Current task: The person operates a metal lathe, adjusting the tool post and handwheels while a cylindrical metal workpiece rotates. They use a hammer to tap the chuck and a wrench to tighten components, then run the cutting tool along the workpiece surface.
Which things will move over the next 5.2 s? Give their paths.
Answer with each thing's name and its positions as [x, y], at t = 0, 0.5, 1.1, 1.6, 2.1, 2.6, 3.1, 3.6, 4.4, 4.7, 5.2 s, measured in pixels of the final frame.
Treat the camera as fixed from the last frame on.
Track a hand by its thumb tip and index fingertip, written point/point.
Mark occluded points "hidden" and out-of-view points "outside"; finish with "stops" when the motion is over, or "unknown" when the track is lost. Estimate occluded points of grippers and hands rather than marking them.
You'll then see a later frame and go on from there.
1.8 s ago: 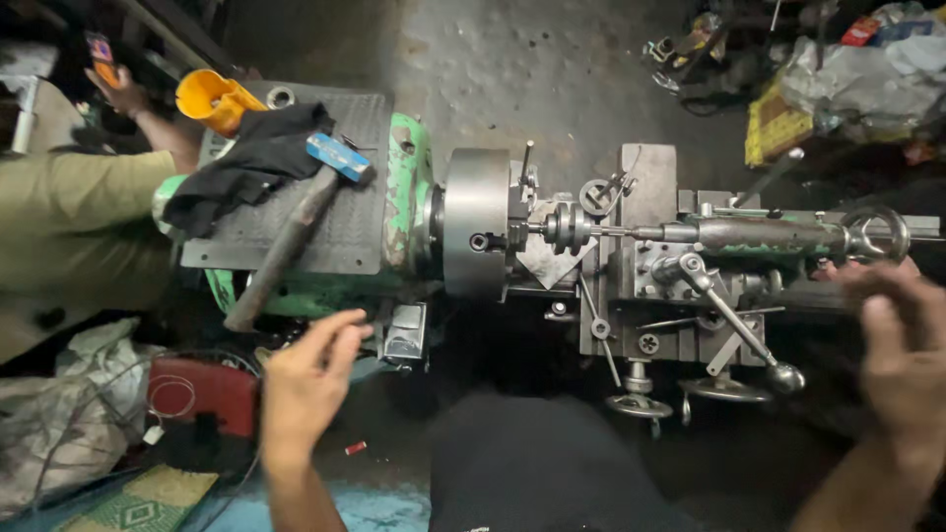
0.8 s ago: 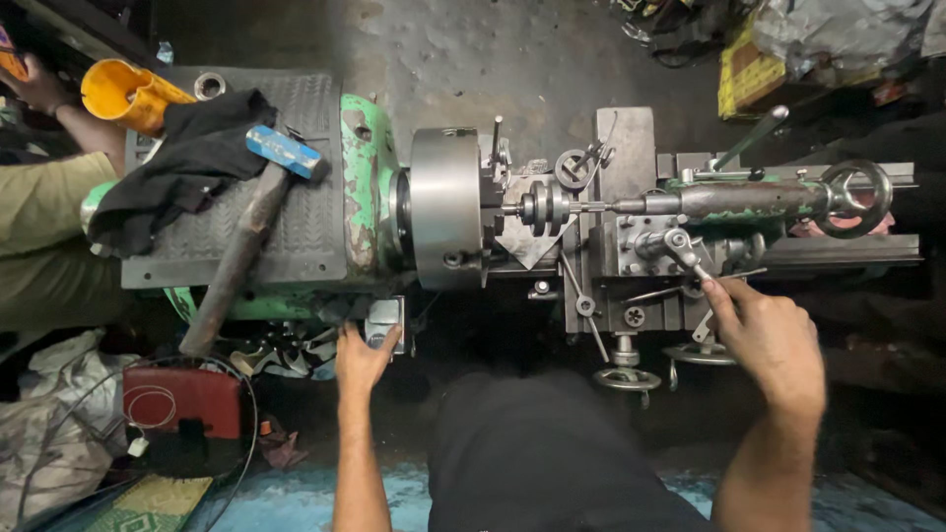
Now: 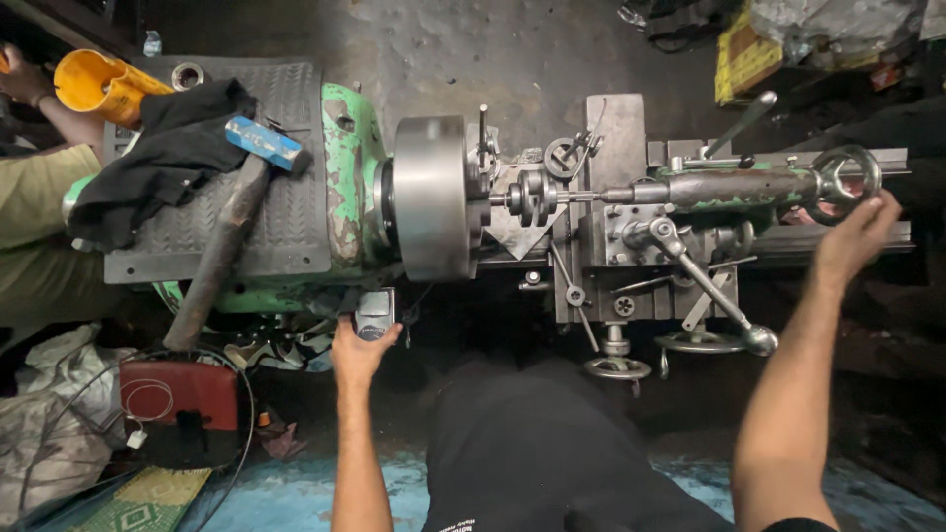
left hand: [397, 327]/[353, 319] [403, 318]/[354, 310] [404, 316]/[356, 307] [394, 309]/[358, 308] [398, 322]/[346, 307] [399, 315]/[353, 309] [505, 311]/[514, 306] [528, 299]/[539, 294] [523, 303]/[533, 301] [514, 275]/[522, 279] [515, 255]/[524, 267]
right hand: [879, 196]/[876, 184] [860, 145]/[868, 144] [883, 183]/[880, 181] [897, 179]/[883, 166] [896, 179]/[881, 178] [819, 183]/[860, 158] [746, 302]/[753, 300] [684, 345]/[690, 331] [686, 326]/[695, 328] [670, 306]/[672, 311] [691, 322]/[712, 313]

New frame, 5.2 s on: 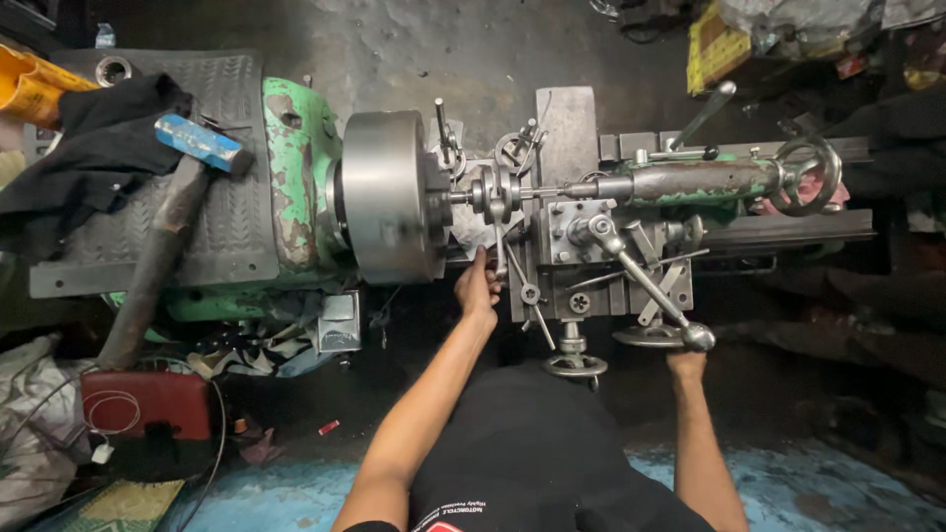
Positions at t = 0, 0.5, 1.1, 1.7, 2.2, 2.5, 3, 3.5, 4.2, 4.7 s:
steel carriage handwheel: [655, 338] [657, 338] [660, 331] [655, 332] [656, 325] stops
metal gauge plate with pointer rods: [476, 222] [483, 211] [486, 194] [486, 182] [488, 175] [487, 175] [490, 174] [497, 169] [492, 166] [487, 169]
left hand: [482, 251]/[493, 263] [487, 235]/[492, 244] [486, 226]/[483, 235] [477, 225]/[479, 234] [484, 230]/[474, 221] [483, 229]/[489, 226] [472, 222]/[482, 222] [480, 228]/[481, 221] [504, 232]/[503, 227] [516, 232]/[516, 228]
right hand: [658, 315]/[679, 306] [662, 340]/[666, 316] [645, 296]/[646, 287] [647, 304]/[642, 321] [642, 285]/[639, 311] [636, 268]/[638, 279] [684, 321]/[710, 312] [727, 291]/[742, 280] [562, 166]/[561, 160] [533, 158]/[537, 156]

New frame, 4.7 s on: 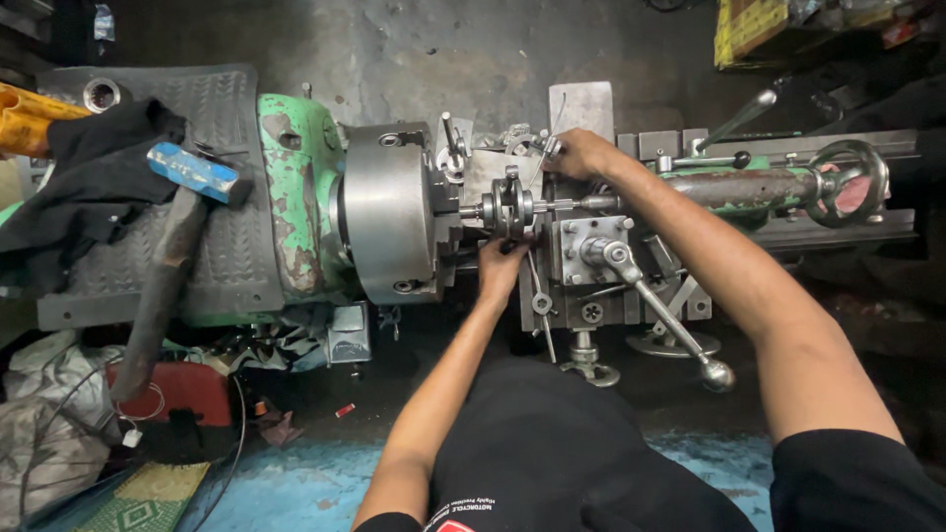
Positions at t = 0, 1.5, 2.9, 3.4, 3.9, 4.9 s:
left hand: [526, 244]/[525, 238] [476, 241]/[478, 232] [487, 241]/[479, 226] [483, 248]/[474, 228] [494, 248]/[480, 222] [392, 328]/[348, 320]
right hand: [544, 168]/[548, 164] [552, 167]/[565, 157] [551, 168]/[564, 160] [551, 168]/[565, 162] [553, 168]/[564, 160] [584, 186]/[560, 154]

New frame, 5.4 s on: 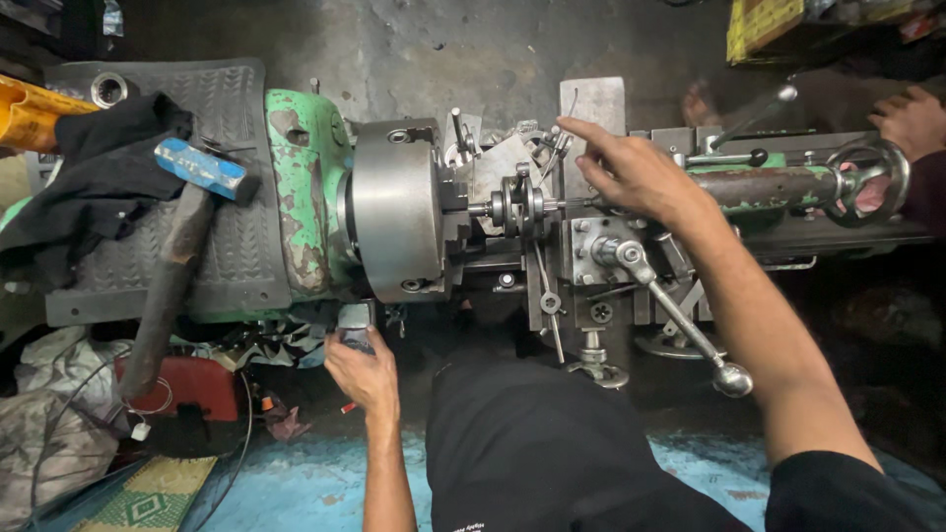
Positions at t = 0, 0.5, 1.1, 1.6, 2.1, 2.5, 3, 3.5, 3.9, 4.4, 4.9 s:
black power switch lever: [355, 338] [351, 340] [325, 325] [318, 330] [328, 329] [371, 336] hidden hidden hidden hidden hidden
left hand: [372, 328]/[338, 331] [362, 326]/[340, 331] [343, 326]/[333, 333] [337, 324]/[302, 330] [376, 335]/[316, 329] [379, 331]/[352, 338] [392, 305]/[367, 293] [360, 170]/[368, 139] [356, 156]/[370, 130] [358, 159]/[368, 130] [355, 150]/[361, 121]
right hand: [577, 169]/[558, 127] [559, 176]/[529, 153] [591, 148]/[575, 127] [621, 161]/[615, 150] [617, 165]/[612, 152] [620, 162]/[613, 150] [887, 191]/[923, 193] [903, 200]/[884, 190] [900, 200]/[879, 192] [897, 197]/[879, 189] [888, 201]/[880, 190]

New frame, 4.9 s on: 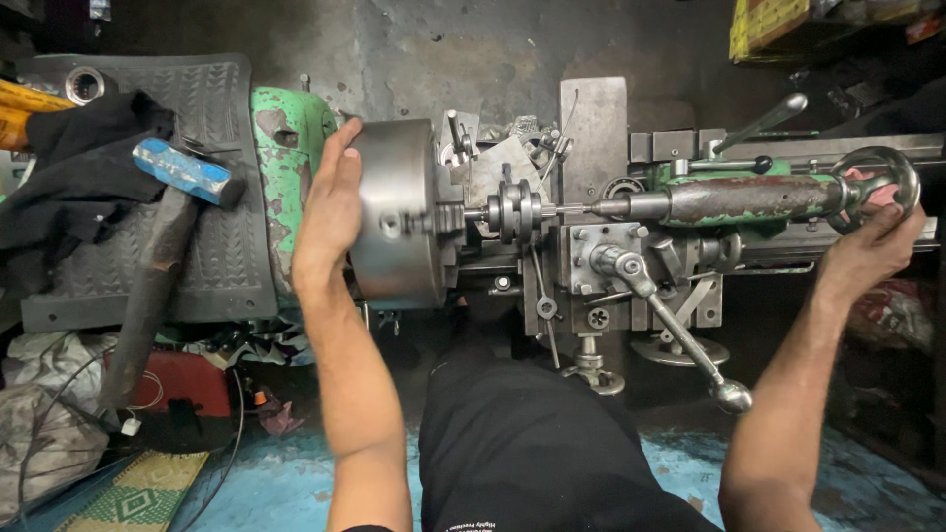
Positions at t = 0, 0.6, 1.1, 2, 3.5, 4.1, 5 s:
blue-headed hammer: [161, 256] [161, 256] [161, 256] [161, 256] [469, 424] outside [633, 412]
chrome tailstock handwheel: [874, 191] [873, 192] [872, 198] [894, 203] stops
steel carriage handwheel: [678, 349] [678, 349] [678, 349] [678, 349] [678, 349] [710, 362] [689, 367]
left hand: [350, 151]/[357, 120] [367, 292]/[356, 281] [398, 312]/[390, 313] [384, 304]/[369, 276] [484, 360]/[477, 355] [691, 345]/[664, 347] [452, 245]/[443, 240]
right hand: [896, 211]/[888, 199] [889, 213]/[888, 202] [878, 215]/[897, 197] [419, 457]/[391, 446] [509, 462]/[493, 419] [678, 503]/[701, 503] [613, 425]/[607, 391]

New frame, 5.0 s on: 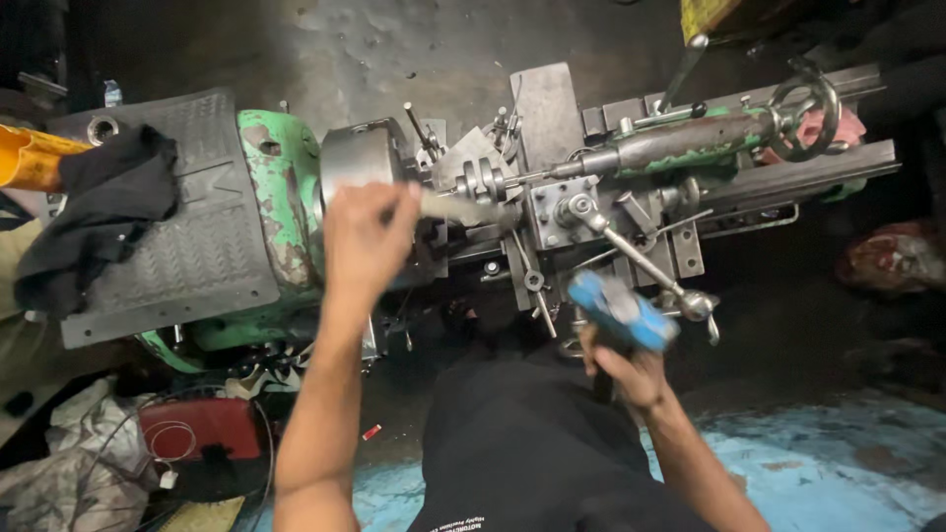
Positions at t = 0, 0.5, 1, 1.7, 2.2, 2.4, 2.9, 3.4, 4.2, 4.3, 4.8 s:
blue-headed hammer: [613, 340] [574, 258] [538, 234] [323, 225] [228, 245] stops
flat pale metal strip: [461, 208] [455, 162] [455, 162] [163, 255] [197, 251] [174, 255] stops
black power switch lever: hidden hidden hidden hidden hidden hidden [358, 349] [316, 334] [333, 334] [333, 334] [348, 339]
left hand: [421, 194]/[415, 194] [411, 136]/[403, 142] [413, 148]/[407, 151] [140, 310]/[159, 300] [193, 294]/[165, 289] [175, 323]/[155, 323] [364, 339]/[346, 340] [322, 334]/[325, 337] [368, 337]/[315, 325] [373, 338]/[316, 325] [385, 332]/[327, 318]
right hand: [595, 349]/[587, 323] [555, 251]/[558, 233] [518, 237]/[523, 232] [287, 233]/[280, 165] [374, 324]/[354, 276] [761, 259]/[759, 238] [842, 117]/[849, 104] [841, 100]/[831, 108] [840, 103]/[833, 111] stops

